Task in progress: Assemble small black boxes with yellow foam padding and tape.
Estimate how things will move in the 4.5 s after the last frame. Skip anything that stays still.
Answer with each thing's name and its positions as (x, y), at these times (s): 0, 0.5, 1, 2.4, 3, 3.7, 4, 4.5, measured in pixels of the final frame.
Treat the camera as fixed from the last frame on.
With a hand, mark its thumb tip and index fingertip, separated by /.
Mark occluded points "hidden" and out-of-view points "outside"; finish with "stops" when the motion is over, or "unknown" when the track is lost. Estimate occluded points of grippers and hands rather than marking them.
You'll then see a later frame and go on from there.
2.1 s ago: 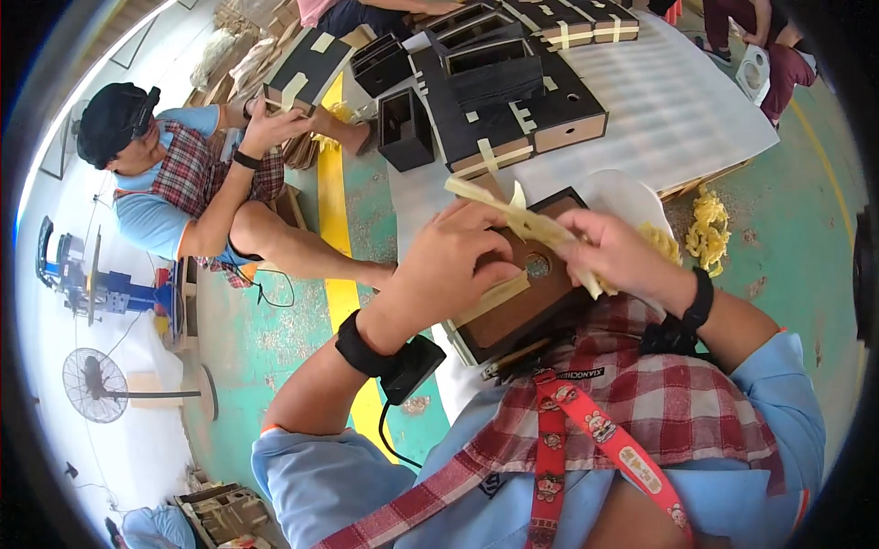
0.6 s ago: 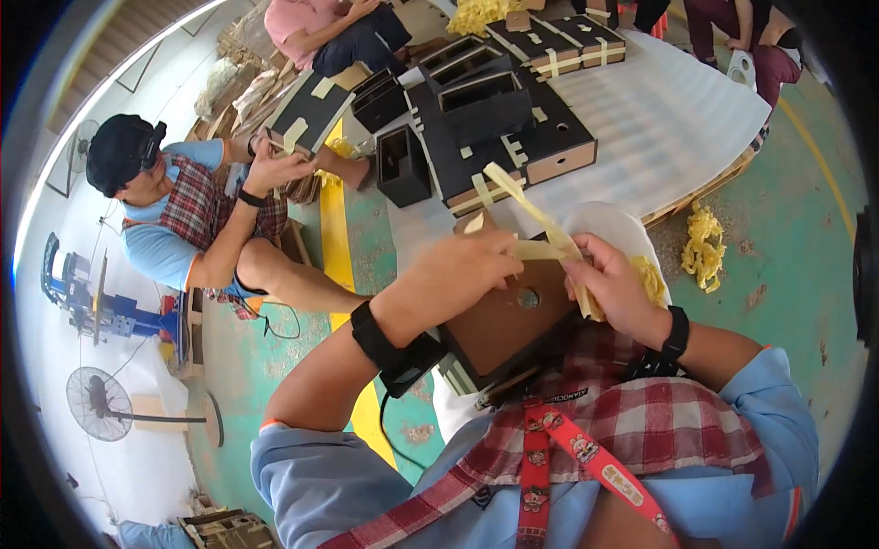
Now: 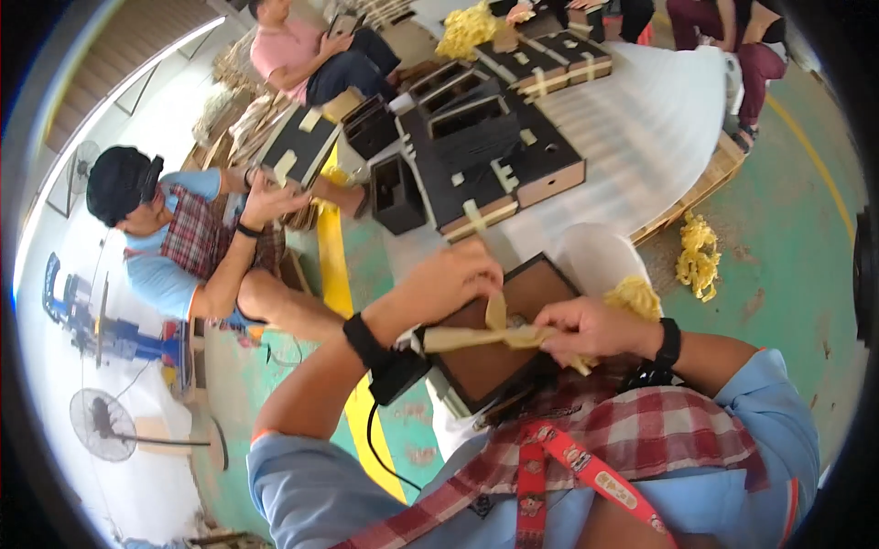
black open-sided box: (497, 343) (491, 358) (490, 351) (494, 358) (493, 355) (496, 346) (521, 391) (521, 391)
bunch of yellow masking tape strips: (508, 336) (503, 365) (516, 293) (521, 288) (521, 287) (517, 270) (553, 283) (573, 268)
left hand: (488, 291)/(492, 282) (485, 323)/(483, 315) (486, 297)/(491, 283) (494, 317)/(492, 307) (495, 308)/(487, 295) (404, 281)/(398, 247) (560, 337)/(586, 254) (578, 306)/(577, 257)
right hand: (540, 351)/(528, 344) (532, 380)/(519, 380) (560, 333)/(548, 332) (545, 303)/(531, 303) (544, 301)/(534, 304) (539, 308)/(525, 291) (558, 328)/(543, 307) (586, 311)/(566, 307)

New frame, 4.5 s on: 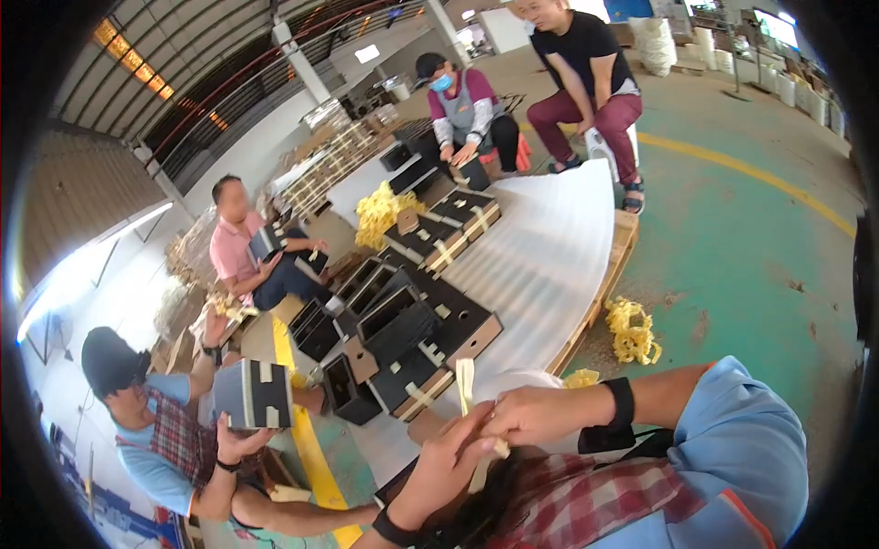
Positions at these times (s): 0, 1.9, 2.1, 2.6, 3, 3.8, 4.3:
black open-sided box: (460, 508) (444, 500) (431, 471) (431, 471) (431, 471) (431, 471) (416, 444)
brown panel with round hole: hidden (482, 477) (503, 428) (403, 414) (410, 423) (420, 422) (420, 422)
bunch of yellow masking tape strips: (472, 412) (485, 468) (493, 430) (419, 375) (497, 367) (499, 362) (518, 344)
left hand: (482, 437)/(474, 403) (429, 484)/(405, 453) (466, 479)/(442, 433) (362, 435)/(373, 411) (408, 445)/(408, 432) (438, 501)/(421, 467) (355, 469)/(374, 470)
right hand: (496, 437)/(480, 440) (502, 457)/(485, 446) (511, 420)/(489, 415) (439, 372)/(421, 361) (500, 367)/(491, 362) (501, 362)/(493, 357) (525, 343)/(513, 342)

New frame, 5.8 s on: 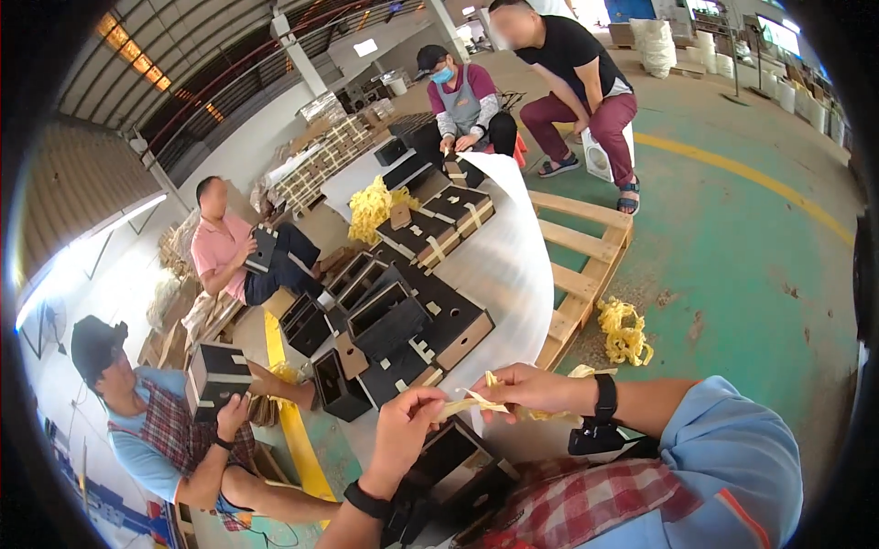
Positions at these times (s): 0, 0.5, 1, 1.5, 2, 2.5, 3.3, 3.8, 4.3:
black open-sided box: (453, 478) (453, 478) (453, 478) (453, 478) (453, 478) (453, 478) (453, 478) (443, 458) (437, 468)
bunch of yellow masking tape strips: (481, 402) (475, 372) (475, 401) (477, 392) (459, 407) (477, 395) (470, 393) (483, 383) (489, 385)
left hand: (437, 401)/(442, 397) (446, 384)/(445, 377) (456, 397)/(458, 393) (273, 440)/(257, 436) (273, 451)/(262, 449) (415, 412)/(415, 378) (463, 391)/(462, 386) (464, 409)/(457, 403) (476, 449)/(459, 437)
right hand: (482, 392)/(470, 401) (469, 367)/(468, 377) (476, 380)/(462, 369) (488, 385)/(484, 394) (463, 405)/(459, 412) (477, 386)/(471, 393) (473, 394)/(470, 392) (481, 379)/(481, 388) (488, 381)/(481, 384)

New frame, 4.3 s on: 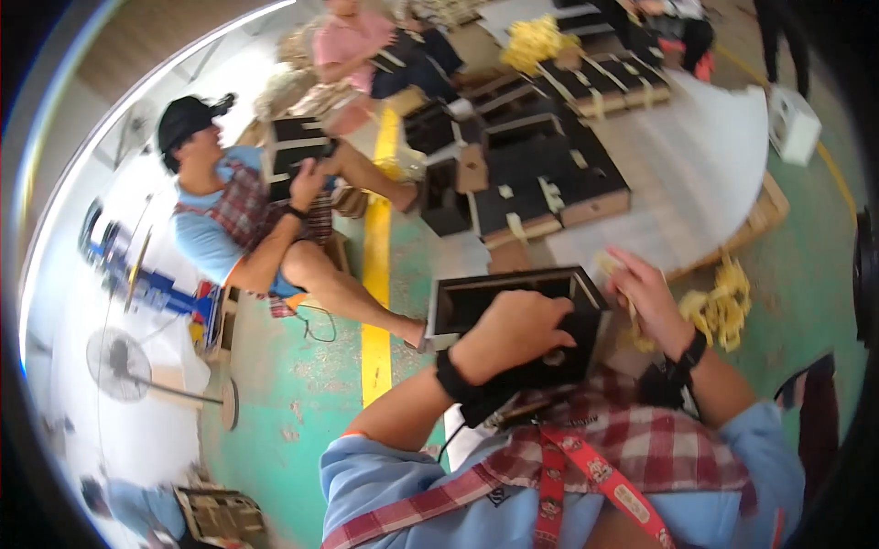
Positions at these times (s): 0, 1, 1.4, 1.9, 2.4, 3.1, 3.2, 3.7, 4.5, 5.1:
black open-sided box: (522, 336) (554, 293) (568, 333) (554, 299) (525, 313) (525, 294) (525, 294) (525, 297) (525, 297) (507, 270)
bunch of yellow masking tape strips: (615, 274) (616, 244) (618, 262) (620, 270) (531, 297) (523, 280) stops
left hand: (575, 338)/(563, 314) (505, 349)/(503, 330) (538, 343)/(554, 317) (546, 343)/(543, 314) (535, 340)/(543, 319) (534, 325)/(541, 311) (533, 324)/(541, 310) (533, 325)/(540, 310) (531, 323)/(538, 309) (450, 455)/(460, 385)
right hand: (617, 270)/(607, 269) (620, 243)/(608, 249) (618, 261)/(611, 266) (626, 270)/(620, 272) (540, 293)/(542, 295) (531, 277)/(530, 283) stops

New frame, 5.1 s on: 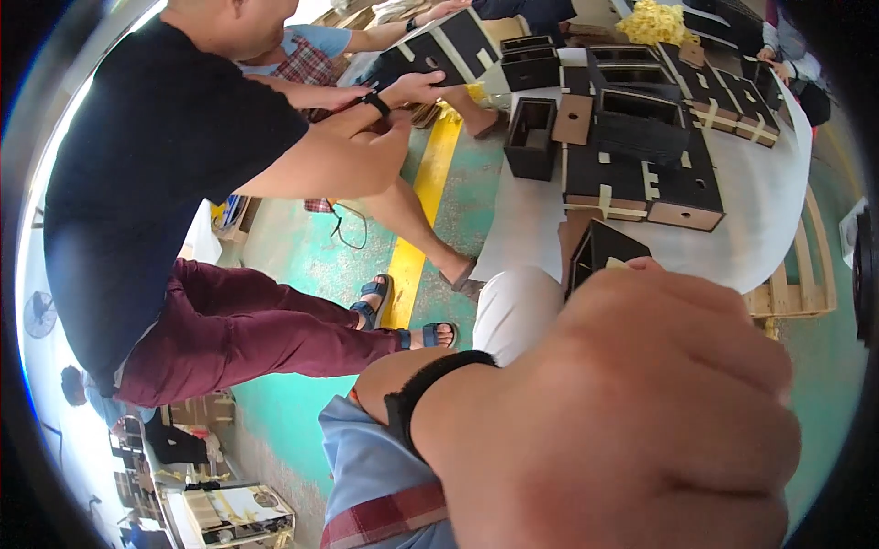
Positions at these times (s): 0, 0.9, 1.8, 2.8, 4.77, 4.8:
black open-sided box: (604, 254) (627, 327) (615, 299) (610, 288) (622, 305) (621, 304)
bunch of yellow masking tape strips: (621, 278) (635, 293) (594, 285) (604, 262) (605, 304) (605, 304)
left hand: outside/(670, 477) (593, 311)/(588, 306) (604, 331)/(603, 318) (604, 315)/(609, 306) (589, 294)/(599, 298) (591, 294)/(599, 301)
right hand: (630, 270)/(623, 274) (646, 295)/(635, 298) (603, 291)/(602, 289) (615, 266)/(610, 267) (610, 305)/(599, 299) (608, 305)/(600, 297)

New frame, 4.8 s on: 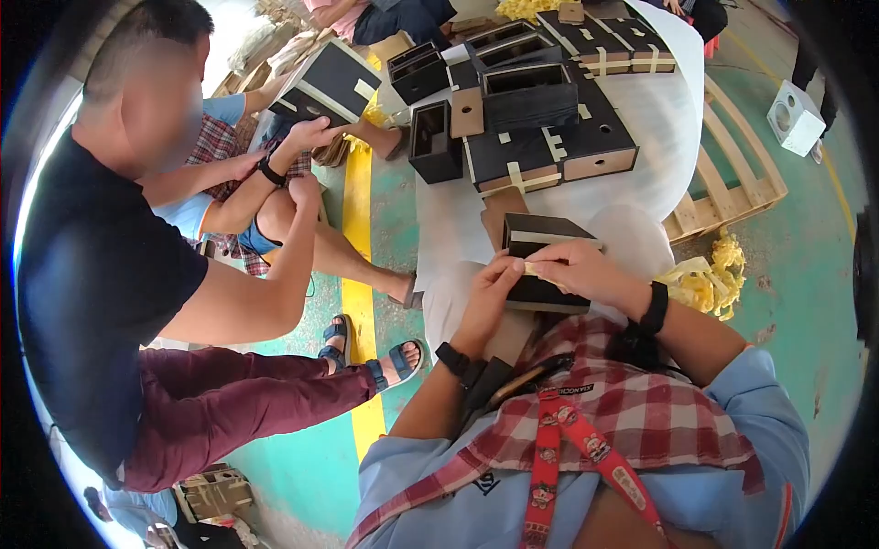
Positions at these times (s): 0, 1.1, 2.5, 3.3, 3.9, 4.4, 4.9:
bunch of yellow masking tape strips: (533, 269) (535, 227) (519, 264) (507, 255) (524, 255) (583, 264) (519, 246)
left hand: (516, 264)/(529, 268) (537, 270)/(531, 252) (542, 289)/(542, 273) (540, 283)/(539, 264) (543, 286)/(545, 268) (527, 262)/(532, 252) (543, 277)/(543, 261)
right hand: (534, 268)/(526, 264) (539, 226)/(540, 225) (533, 280)/(519, 265) (528, 273)/(521, 261) (539, 278)/(535, 270) (588, 286)/(582, 275) (530, 267)/(521, 249)

